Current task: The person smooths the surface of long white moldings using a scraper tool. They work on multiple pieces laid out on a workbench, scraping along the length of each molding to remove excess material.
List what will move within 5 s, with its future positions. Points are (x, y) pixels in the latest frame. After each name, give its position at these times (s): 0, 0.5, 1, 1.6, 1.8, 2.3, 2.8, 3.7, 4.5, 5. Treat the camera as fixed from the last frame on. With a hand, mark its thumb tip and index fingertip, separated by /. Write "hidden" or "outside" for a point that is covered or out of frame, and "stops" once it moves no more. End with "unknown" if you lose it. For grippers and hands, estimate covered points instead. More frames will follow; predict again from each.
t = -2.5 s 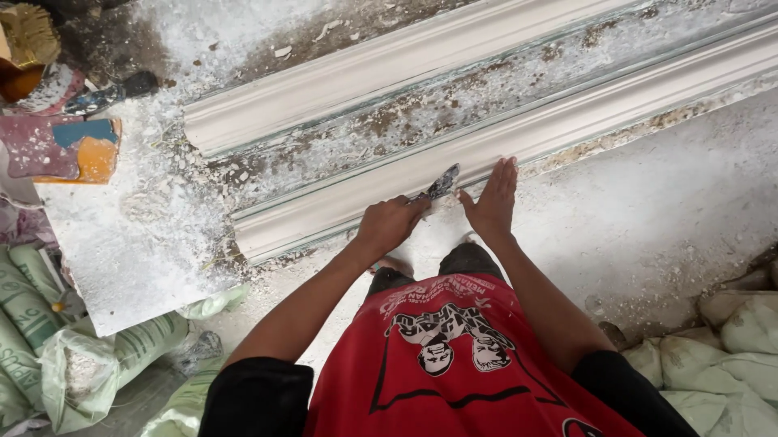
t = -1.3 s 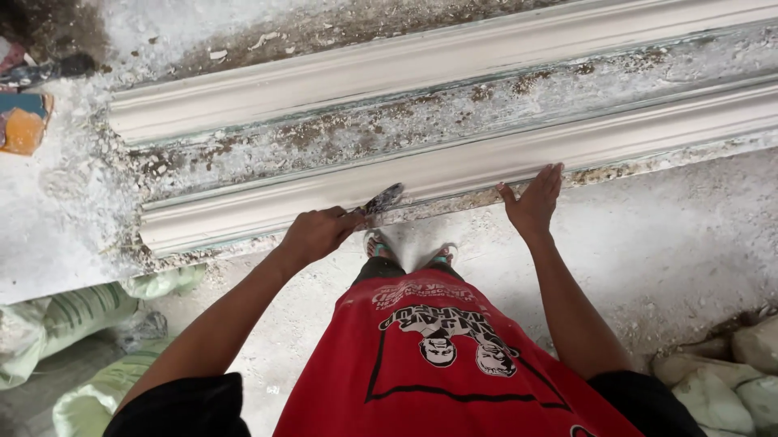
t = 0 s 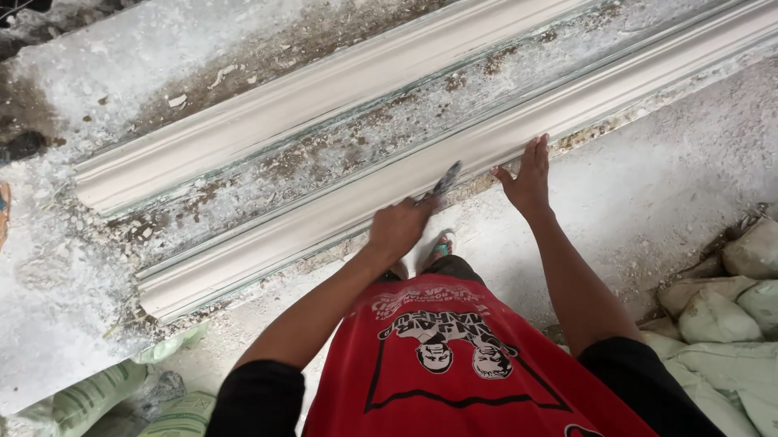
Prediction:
metal scraper with purple and yellow handle: (441, 186) (455, 173) (525, 135) (552, 129) (530, 136) (608, 111) (594, 113) (624, 99) (692, 80) (688, 83)
left hand: (424, 212)/(433, 203) (446, 196)/(450, 189) (516, 157)/(516, 147) (534, 158)/(540, 145) (516, 169)/(518, 156) (588, 136)/(601, 124) (579, 144)/(580, 135) (605, 131)/(610, 115) (670, 114)/(682, 98) (667, 114)/(678, 97)
right hand: (492, 167)/(539, 133) (510, 167)/(540, 132) (563, 142)/(587, 107) (583, 128)/(612, 95) (590, 127)/(613, 97) (620, 128)/(652, 93) (641, 115)/(673, 79) (660, 106)/(695, 66) (666, 111)/(705, 71) (695, 101)/(729, 62)

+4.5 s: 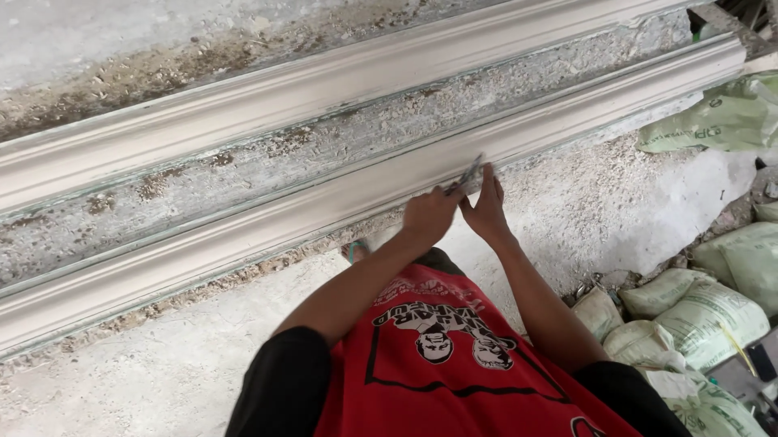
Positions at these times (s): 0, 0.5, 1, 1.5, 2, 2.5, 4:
metal scraper with purple and yellow handle: (463, 178) (455, 183) (529, 157) (537, 160) (549, 153) (551, 149) (584, 134)
left hand: (447, 208)/(457, 194) (438, 210)/(447, 194) (512, 186)/(517, 173) (524, 191)/(527, 177) (534, 181)/(537, 169) (538, 179)/(543, 165) (566, 159)/(571, 147)
right hand: (459, 199)/(488, 166) (478, 193)/(503, 161) (567, 161)/(588, 132) (578, 158)/(599, 127) (583, 157)/(605, 124) (595, 153)/(614, 121) (604, 150)/(622, 124)

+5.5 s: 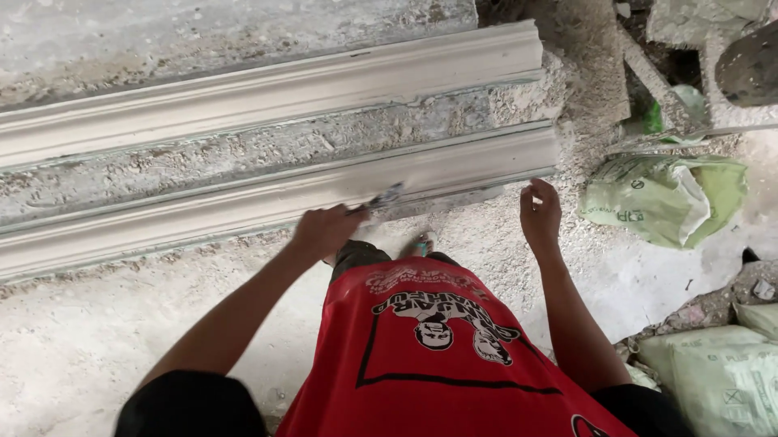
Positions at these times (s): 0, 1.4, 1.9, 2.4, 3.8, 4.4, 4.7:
metal scraper with purple and yellow handle: (381, 199) (488, 186) (510, 182) (520, 178) (286, 302) outside outside
left hand: (354, 226)/(364, 213) (464, 210)/(474, 199) (487, 205)/(501, 194) (501, 202)/(514, 191) (296, 330)/(272, 311) outside outside
right hand: (526, 190)/(531, 181) (530, 191)/(559, 165) (532, 191)/(558, 167) (535, 194)/(564, 167) (375, 283)/(386, 282) (179, 364)/(177, 354) (114, 403)/(118, 394)

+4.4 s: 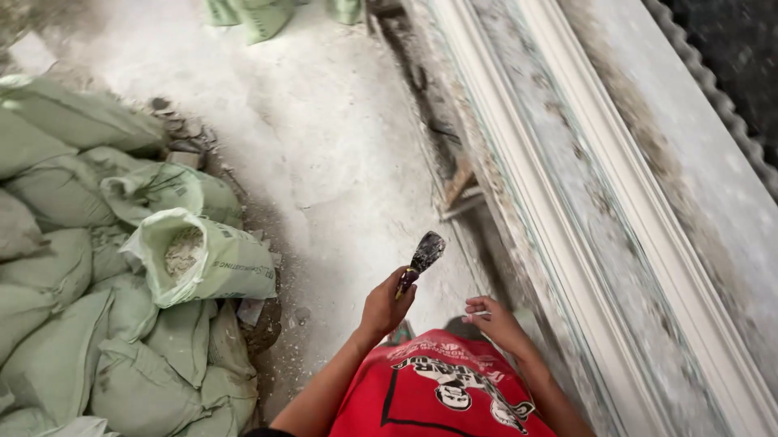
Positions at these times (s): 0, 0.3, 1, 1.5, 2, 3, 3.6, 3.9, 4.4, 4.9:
metal scraper with purple and yellow handle: (419, 261) (383, 232) (295, 98) outside outside outside outside outside outside outside
left hand: (416, 290)/(411, 269) (379, 257)/(371, 240) (301, 111)/(292, 110) outside outside outside outside outside outside outside
right hand: (471, 319)/(468, 306) (426, 264)/(424, 258) (371, 88)/(374, 97) (360, 6)/(361, 13) outside outside outside outside outside outside

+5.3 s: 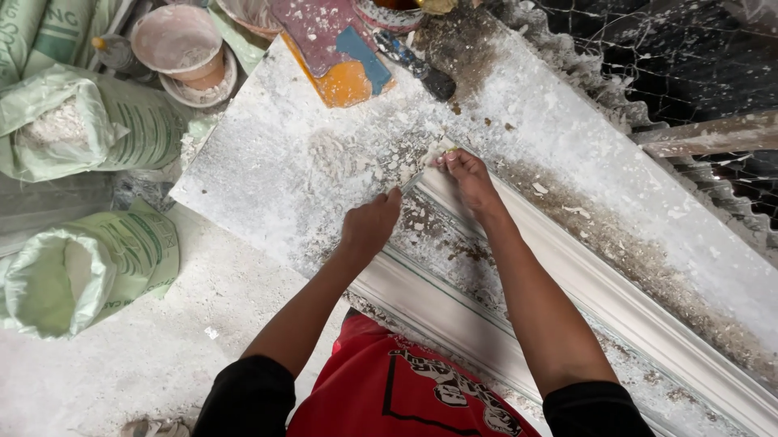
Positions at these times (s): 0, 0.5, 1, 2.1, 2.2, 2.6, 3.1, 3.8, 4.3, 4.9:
metal scraper with purple and yellow handle: (408, 186) (411, 177) hidden hidden hidden (403, 157) (387, 186) (365, 228) (477, 235) (478, 218)
left hand: (391, 206)/(391, 192) (392, 195)/(393, 187) (401, 182)/(402, 175) (408, 165)/(415, 153) (411, 159)/(411, 155) (420, 157)/(422, 163) (420, 164)/(416, 166) (375, 245)/(363, 233) (462, 234)/(460, 226) (449, 219)/(458, 203)
right hand: (448, 154)/(441, 163) (440, 172)/(448, 177) (449, 170)/(451, 158) (449, 180)/(448, 177) (448, 182)/(447, 179) (445, 182)/(446, 179) (452, 185)/(452, 182) (482, 294)/(481, 296) (479, 259)/(484, 230) (487, 233)/(484, 210)

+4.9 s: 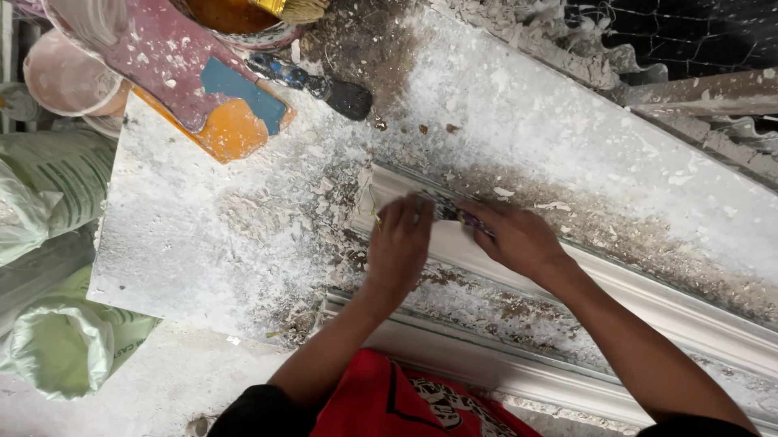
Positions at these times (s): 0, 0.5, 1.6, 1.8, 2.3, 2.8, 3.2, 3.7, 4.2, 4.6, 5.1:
metal scraper with purple and yellow handle: (453, 214) (464, 211) (462, 212) (433, 200) (436, 200) (429, 194) (422, 195) (429, 197) (469, 194) (484, 255) (475, 274)
left hand: (421, 219)/(426, 200) (432, 216)/(433, 200) (420, 218)/(424, 201) (397, 206)/(396, 185) (397, 206)/(397, 187) (397, 201)/(397, 185) (390, 205)/(389, 184) (393, 210)/(393, 191) (420, 225)/(414, 193) (302, 155)/(317, 120) (327, 179)/(335, 163)
right hand: (467, 229)/(459, 202) (478, 227)/(467, 200) (478, 227)/(463, 198) (444, 216)/(433, 188) (446, 218)/(434, 187) (441, 210)/(429, 185) (432, 211)/(421, 184) (440, 214)/(426, 188) (476, 219)/(479, 188) (477, 285)/(479, 260) (468, 303)/(473, 274)

